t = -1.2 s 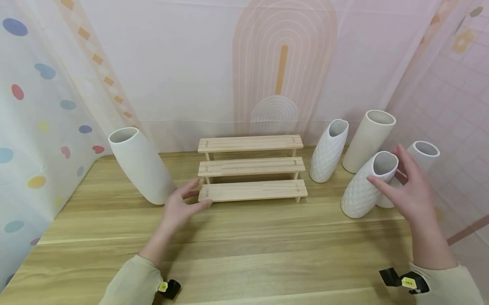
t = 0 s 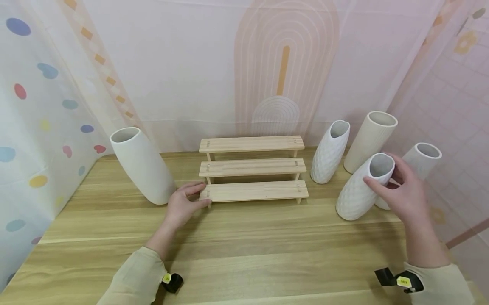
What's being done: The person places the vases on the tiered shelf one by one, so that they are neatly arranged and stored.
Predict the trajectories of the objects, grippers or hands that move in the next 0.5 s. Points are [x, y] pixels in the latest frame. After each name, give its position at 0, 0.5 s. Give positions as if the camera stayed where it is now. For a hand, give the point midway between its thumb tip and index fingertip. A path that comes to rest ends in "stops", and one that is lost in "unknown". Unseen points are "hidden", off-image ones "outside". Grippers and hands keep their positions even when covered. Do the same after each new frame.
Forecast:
white diamond-textured vase: [364, 187] [334, 178]
right hand: [359, 166] [332, 157]

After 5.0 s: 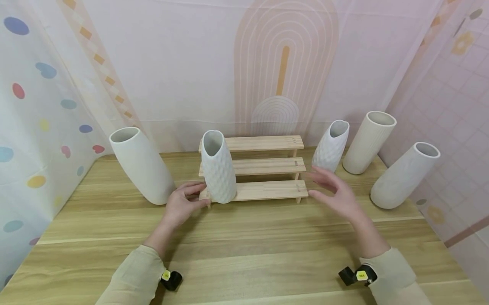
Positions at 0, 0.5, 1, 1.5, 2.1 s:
right hand: [299, 179] [318, 175] [330, 161] [327, 147] [320, 138]

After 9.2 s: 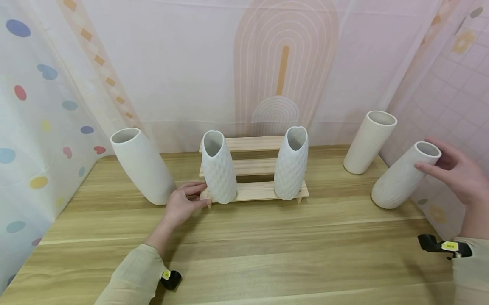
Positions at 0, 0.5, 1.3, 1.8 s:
white tapered narrow-mouthed vase: [404, 176] [403, 177] [376, 187] [355, 157]
right hand: [406, 151] [402, 157] [374, 163] [353, 132]

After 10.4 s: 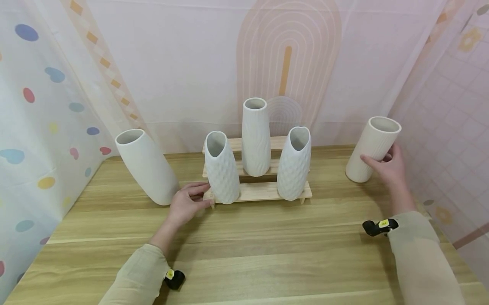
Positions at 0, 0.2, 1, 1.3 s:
cream ribbed cylindrical vase: [372, 150] [370, 151] [346, 121] [331, 114]
right hand: [360, 146] [358, 148] [331, 120] [316, 114]

